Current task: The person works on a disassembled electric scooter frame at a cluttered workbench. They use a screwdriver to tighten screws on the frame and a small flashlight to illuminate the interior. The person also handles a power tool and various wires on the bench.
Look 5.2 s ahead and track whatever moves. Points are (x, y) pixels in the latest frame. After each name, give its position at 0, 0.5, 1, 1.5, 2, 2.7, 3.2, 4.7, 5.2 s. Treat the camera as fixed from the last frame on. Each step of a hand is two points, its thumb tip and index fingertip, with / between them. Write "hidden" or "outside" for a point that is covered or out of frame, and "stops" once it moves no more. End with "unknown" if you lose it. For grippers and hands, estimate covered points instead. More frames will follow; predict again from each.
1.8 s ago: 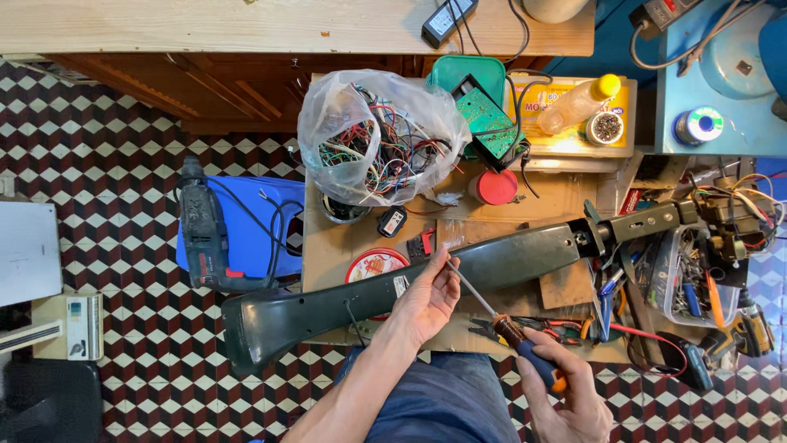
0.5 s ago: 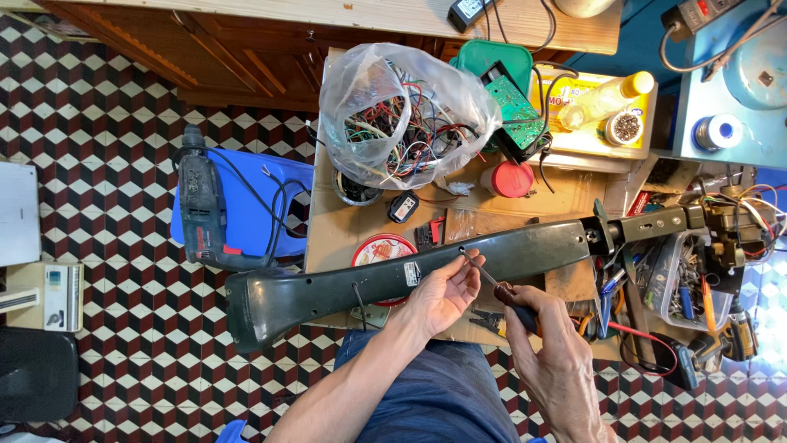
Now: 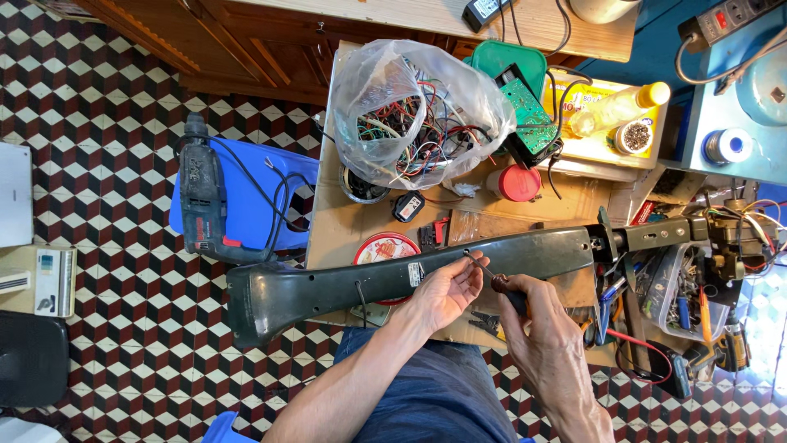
screwdriver with dark blue and orange handle: (502, 284) (490, 262) (470, 251) (471, 250) (473, 246) (477, 245) stops
left hand: (465, 258)/(477, 254) (465, 258)/(476, 257) (461, 298)/(448, 236) (460, 296)/(451, 238) stops
right hand: (500, 303)/(512, 283) (483, 274)/(497, 262) (461, 258)/(477, 250) (461, 252)/(477, 246) (460, 254)/(478, 233) (470, 250)/(479, 235) (471, 251)/(482, 235) (466, 249)/(484, 236) (473, 247)/(486, 236)

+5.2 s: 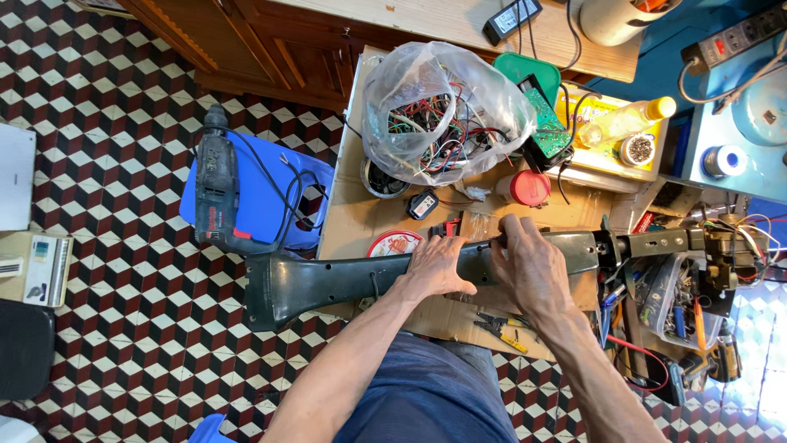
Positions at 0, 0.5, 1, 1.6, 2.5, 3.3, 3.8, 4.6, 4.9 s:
right hand: (492, 245)/(505, 234) (492, 245)/(514, 237) (490, 244)/(508, 231) (495, 239)/(517, 235) (490, 252)/(503, 241) (489, 236)/(511, 232) (489, 245)/(493, 216) stops

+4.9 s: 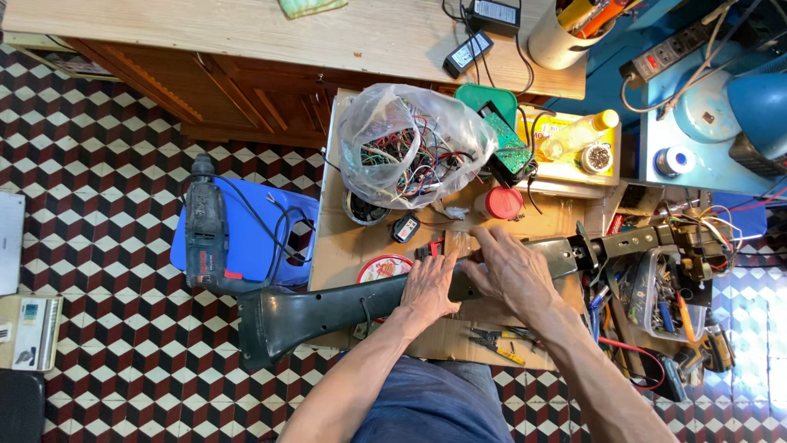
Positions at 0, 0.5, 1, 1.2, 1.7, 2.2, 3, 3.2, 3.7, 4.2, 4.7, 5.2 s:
screwdriver with dark blue and orange handle: (475, 256) (474, 255) (471, 261) (475, 260) (474, 260) hidden hidden hidden hidden (549, 271) (572, 323) (480, 300)
small black flashlight with white label: (405, 228) (405, 228) (405, 228) (405, 228) (405, 228) (405, 228) (405, 228) (405, 228) (405, 228) (405, 228) (422, 230) (286, 300)
left hand: (456, 310)/(452, 250) (457, 313)/(453, 251) (458, 312)/(454, 253) (459, 312)/(454, 252) (461, 310)/(457, 251) (459, 311)/(456, 252) (458, 314)/(455, 253) (459, 314)/(455, 252) (460, 313)/(456, 252) (449, 259)/(425, 225) (425, 238)/(410, 217) (311, 301)/(280, 281)
right hand: (464, 267)/(476, 237) (472, 256)/(492, 248) (466, 264)/(470, 243) (467, 269)/(480, 239) (471, 266)/(477, 249) (473, 261)/(489, 253) (473, 264)/(495, 257) (472, 262)/(495, 256) (472, 259)/(495, 256) (550, 276)/(572, 272) (591, 328)/(603, 337) (489, 307)/(502, 296)

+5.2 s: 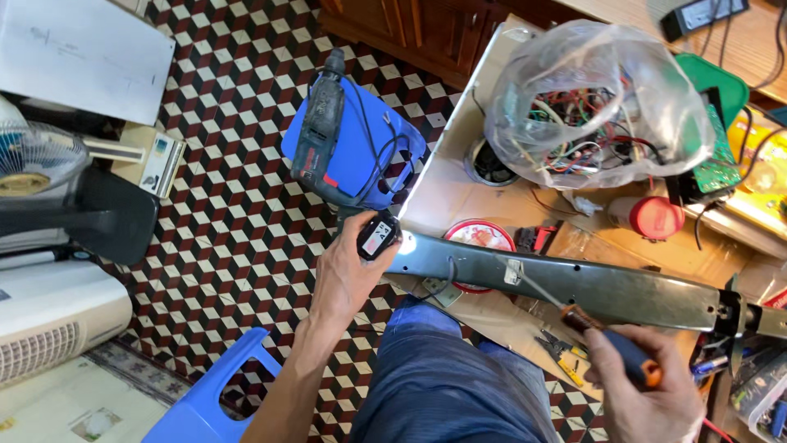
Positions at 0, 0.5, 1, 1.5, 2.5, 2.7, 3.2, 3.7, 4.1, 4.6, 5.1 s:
screwdriver with dark blue and orange handle: (583, 324) (481, 294) (445, 271) (428, 232) (403, 228) (416, 232) (385, 247) (392, 243) (395, 244) hidden hidden
small black flashlight with white label: (379, 236) (377, 228) (379, 219) (373, 216) (352, 230) (354, 223) (354, 209) stops
left hand: (396, 245)/(372, 212) (391, 246)/(376, 204) (397, 239)/(380, 198) (393, 235)/(374, 196) (382, 235)/(351, 202) (382, 226)/(353, 194) (385, 222)/(367, 182) (383, 224)/(366, 185) (385, 226)/(368, 185) stops
right hand: (593, 336)/(613, 331) (480, 308)/(503, 295) (439, 285)/(460, 267) (423, 243)/(441, 230) (405, 233)/(404, 216) (405, 235)/(432, 222) (381, 261)/(392, 242) (386, 241)/(400, 228) (383, 236)/(407, 232) (384, 227)/(418, 240) (390, 240)/(412, 242)

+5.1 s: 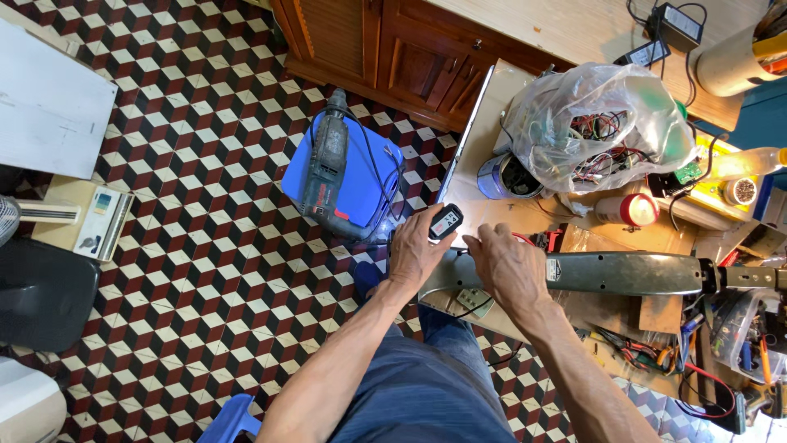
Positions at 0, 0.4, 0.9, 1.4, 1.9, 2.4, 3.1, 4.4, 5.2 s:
small black flashlight with white label: (444, 223) (441, 205) (443, 192) (468, 207) (473, 200) stops
left hand: (455, 235)/(440, 204) (456, 215)/(435, 186) (455, 204)/(440, 180) (467, 223)/(472, 192) (445, 264)/(461, 248) (445, 261)/(443, 256) (439, 281)/(456, 240) (443, 258)/(445, 251) (439, 250)/(445, 248)
right hand: (473, 245)/(488, 245) (466, 257)/(470, 255) (465, 268)/(463, 237) (444, 262)/(461, 265) (466, 274)/(467, 240) (449, 248)/(470, 263) (482, 273)/(491, 258) (456, 262)/(464, 247) (456, 251)/(471, 262)

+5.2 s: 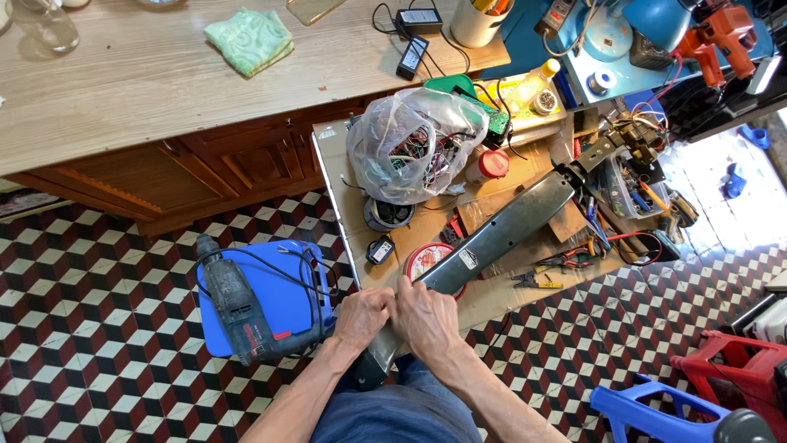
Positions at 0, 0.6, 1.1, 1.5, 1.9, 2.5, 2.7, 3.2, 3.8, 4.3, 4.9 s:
screwdriver with dark blue and orange handle: hidden hidden hidden hidden hidden hidden (398, 304) (421, 309) (440, 310) (554, 271) (584, 189)
left hand: (386, 306)/(388, 300) (390, 306)/(387, 303) (392, 306)/(391, 300) (390, 306)/(387, 301) (394, 309)/(388, 304) (398, 307)/(396, 297) (401, 321)/(393, 287) (402, 326)/(390, 287) (397, 307)/(395, 299) (409, 244)/(413, 239) (437, 217)/(433, 215)
right hand: (396, 302)/(412, 301) (389, 307)/(400, 299) (388, 304)/(408, 301) (390, 314)/(398, 291) (403, 310)/(397, 299) (396, 311)/(403, 299) (405, 314)/(405, 301) (423, 321)/(422, 299) (443, 325)/(448, 299) (576, 277)/(581, 270) (603, 192)/(606, 188)

